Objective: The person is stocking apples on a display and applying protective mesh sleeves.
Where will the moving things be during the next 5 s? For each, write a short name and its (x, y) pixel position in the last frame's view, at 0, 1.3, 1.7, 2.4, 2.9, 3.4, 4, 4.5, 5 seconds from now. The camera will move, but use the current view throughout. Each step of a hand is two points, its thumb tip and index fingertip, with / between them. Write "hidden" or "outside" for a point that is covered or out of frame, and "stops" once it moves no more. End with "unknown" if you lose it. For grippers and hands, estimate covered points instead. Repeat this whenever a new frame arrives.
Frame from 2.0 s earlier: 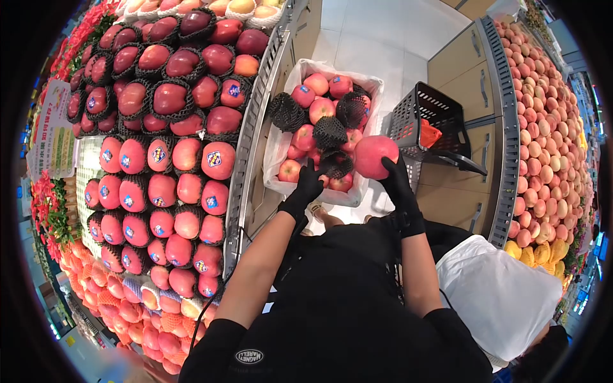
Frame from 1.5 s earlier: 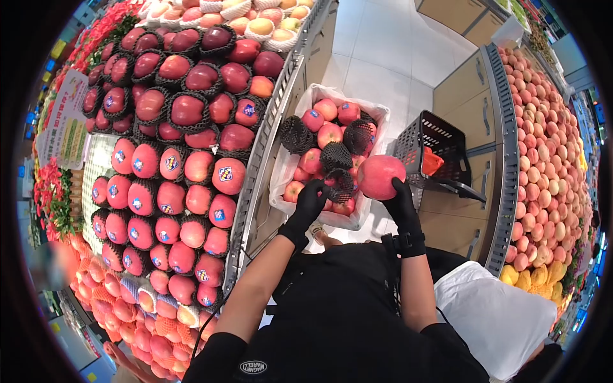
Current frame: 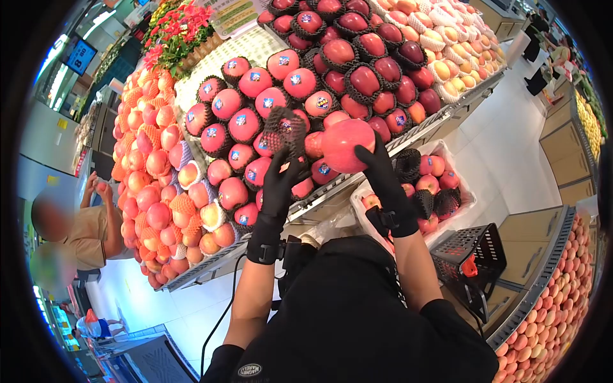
large red apple with blue sticker: (348, 146) (295, 146) (292, 150) (276, 145) (269, 144) (286, 131) (324, 84) (325, 95) (287, 150)
black foam mesh sleeve: (285, 132) (251, 117) (225, 119) (244, 111) (251, 132) (258, 154) (258, 142) (244, 137) (251, 124)
left hand: (292, 162)/(289, 149) (277, 159)/(274, 136) (279, 186)/(251, 128) (239, 152)/(262, 135) (272, 162)/(257, 135) (230, 144)/(265, 135) (242, 154)/(263, 148) (259, 164)/(252, 152) (265, 154)/(260, 136)
right hand: (354, 148)/(361, 127) (312, 149)/(306, 124) (304, 193)/(305, 112) (290, 175)/(297, 112) (284, 170)/(282, 110) (295, 140)/(296, 101) (297, 116)/(332, 70) (308, 129)/(336, 87) (322, 144)/(292, 135)

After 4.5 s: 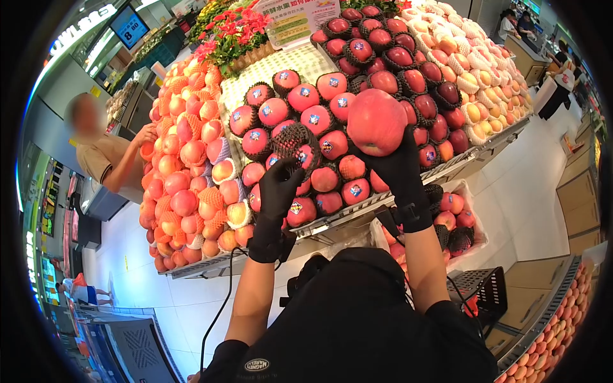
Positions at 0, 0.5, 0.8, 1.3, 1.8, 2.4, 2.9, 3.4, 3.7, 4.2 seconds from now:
large red apple with blue sticker: (376, 123) (338, 164) (335, 166) (345, 160) (346, 156) (332, 147) (300, 163) (275, 172) (256, 166) (271, 158)
black foam mesh sleeve: (295, 146) (305, 135) (317, 135) (321, 142) (317, 139) (310, 145) (327, 163) (275, 143) (252, 139) (263, 184)
left hand: (302, 173)/(297, 161) (310, 166)/(309, 148) (301, 162)/(309, 137) (322, 175)/(315, 140) (318, 165)/(304, 138) (336, 167)/(312, 136) (267, 169)/(296, 155) (242, 174)/(262, 162) (222, 172)/(249, 150) (241, 153)/(248, 149)
right hand: (358, 149)/(386, 117) (372, 164)/(341, 152) (347, 167)/(339, 153) (341, 167)/(357, 139) (333, 176)/(364, 138) (321, 175)/(357, 132) (332, 153)/(338, 140) (295, 157)/(293, 147) (274, 172)/(274, 146) (284, 157)/(289, 152)

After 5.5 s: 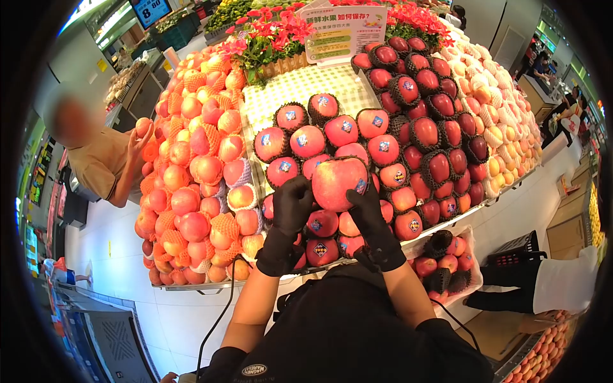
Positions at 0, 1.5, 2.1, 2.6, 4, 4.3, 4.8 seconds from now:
large red apple with blue sticker: (339, 184) (341, 182) (325, 188) (321, 188) (312, 196) (315, 184) (325, 183)
black foam mesh sleeve: (348, 160) (346, 159) (325, 167) (321, 164) (309, 183) (313, 169) (321, 159)
left hand: (311, 192)/(312, 187) (311, 187)/(315, 164) (309, 195)/(302, 175) (303, 196)/(301, 179) (314, 227)/(291, 176) (307, 213)/(277, 173) (294, 179)/(290, 171)
right hand: (346, 193)/(354, 166) (337, 189)/(355, 164) (352, 184)/(348, 169) (346, 183)/(347, 166) (340, 198)/(328, 165) (333, 197)/(334, 150) (340, 183)/(340, 163)

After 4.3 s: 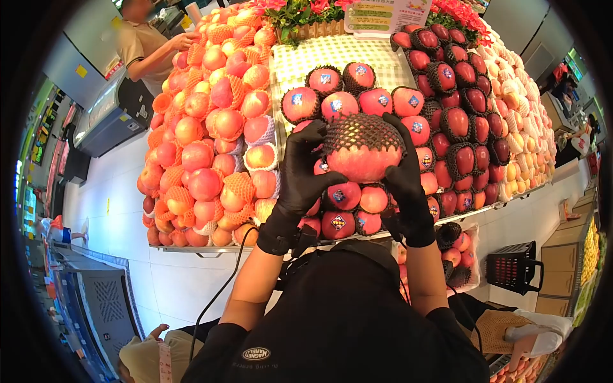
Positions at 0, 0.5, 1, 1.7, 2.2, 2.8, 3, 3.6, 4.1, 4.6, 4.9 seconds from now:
large red apple with blue sticker: (363, 151) (365, 153) (369, 150) (372, 156) (378, 153) (378, 144) (366, 148) (351, 168) (355, 154) (394, 67) (390, 64)
black foam mesh sleeve: (363, 134) (364, 127) (371, 124) (373, 132) (378, 129) (361, 124) (348, 130) (331, 161) (341, 146) (381, 66) (378, 66)
left hand: (348, 182)/(321, 132) (333, 143)/(330, 133) (334, 149)/(351, 126) (349, 156)/(344, 130) (348, 147)/(344, 132) (352, 160)/(345, 154) (344, 150)/(336, 135) (349, 172)/(338, 155) (341, 158)/(334, 144) (305, 159)/(312, 148) (299, 168)/(300, 156)
right hand: (383, 168)/(386, 119) (380, 155)/(379, 135) (376, 149)/(383, 131) (372, 161)/(388, 135) (376, 152)/(391, 132) (392, 138)/(385, 130) (394, 148)/(380, 132) (343, 199)/(358, 132) (362, 180)/(362, 122) (402, 82)/(394, 44) (399, 75)/(388, 47)

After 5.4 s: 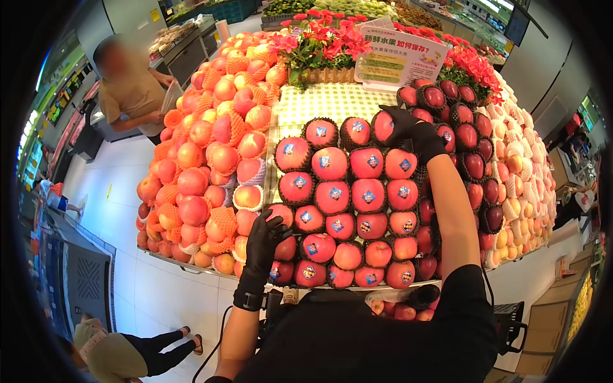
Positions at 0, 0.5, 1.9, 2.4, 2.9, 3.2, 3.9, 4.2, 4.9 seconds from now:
black foam mesh sleeve: (375, 127) (374, 130) (379, 142) stops
left hand: (267, 221)/(271, 210) (268, 221)/(273, 212) (234, 206)/(235, 224) (239, 208)/(240, 226) (254, 229)/(257, 225) (264, 231)/(266, 226) (275, 224)/(267, 221) (278, 233)/(270, 232) (288, 244)/(286, 239)
right hand: (390, 143)/(381, 108) (387, 147)/(376, 113) (397, 206)/(398, 204) (374, 266)/(372, 267) (371, 302)/(375, 304) (371, 313)/(373, 310) (392, 336)/(389, 336) (411, 341)/(411, 336) (422, 334)/(422, 333)

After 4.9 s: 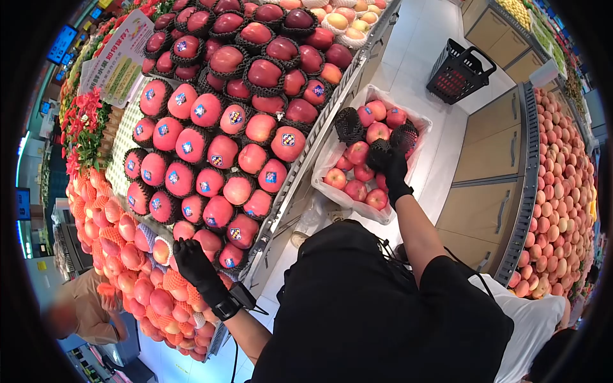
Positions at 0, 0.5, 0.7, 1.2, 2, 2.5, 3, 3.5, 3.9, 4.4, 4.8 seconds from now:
black foam mesh sleeve: (380, 154) (361, 116) (322, 115) (222, 185) (232, 192) (238, 194) (249, 185) (241, 183) (245, 181) (249, 182) (252, 187)
left hand: (191, 243)/(188, 242) (190, 227)/(187, 221) (183, 220)/(180, 211) (208, 207)/(201, 199) (208, 216)/(213, 212) (209, 219)/(215, 212) (222, 210)/(228, 207) (222, 209)/(224, 197) (228, 204)/(232, 194) (237, 201)/(242, 196) (241, 201)/(246, 197)
right hand: (381, 150)/(383, 148) (368, 122)/(371, 121) (327, 120)/(330, 116) (217, 187)/(217, 175) (219, 185)/(232, 181) (229, 187)/(241, 183) (248, 177)/(248, 172) (335, 146)/(333, 153) (362, 165)/(362, 164) (372, 157)/(371, 158) (379, 130)/(379, 124)

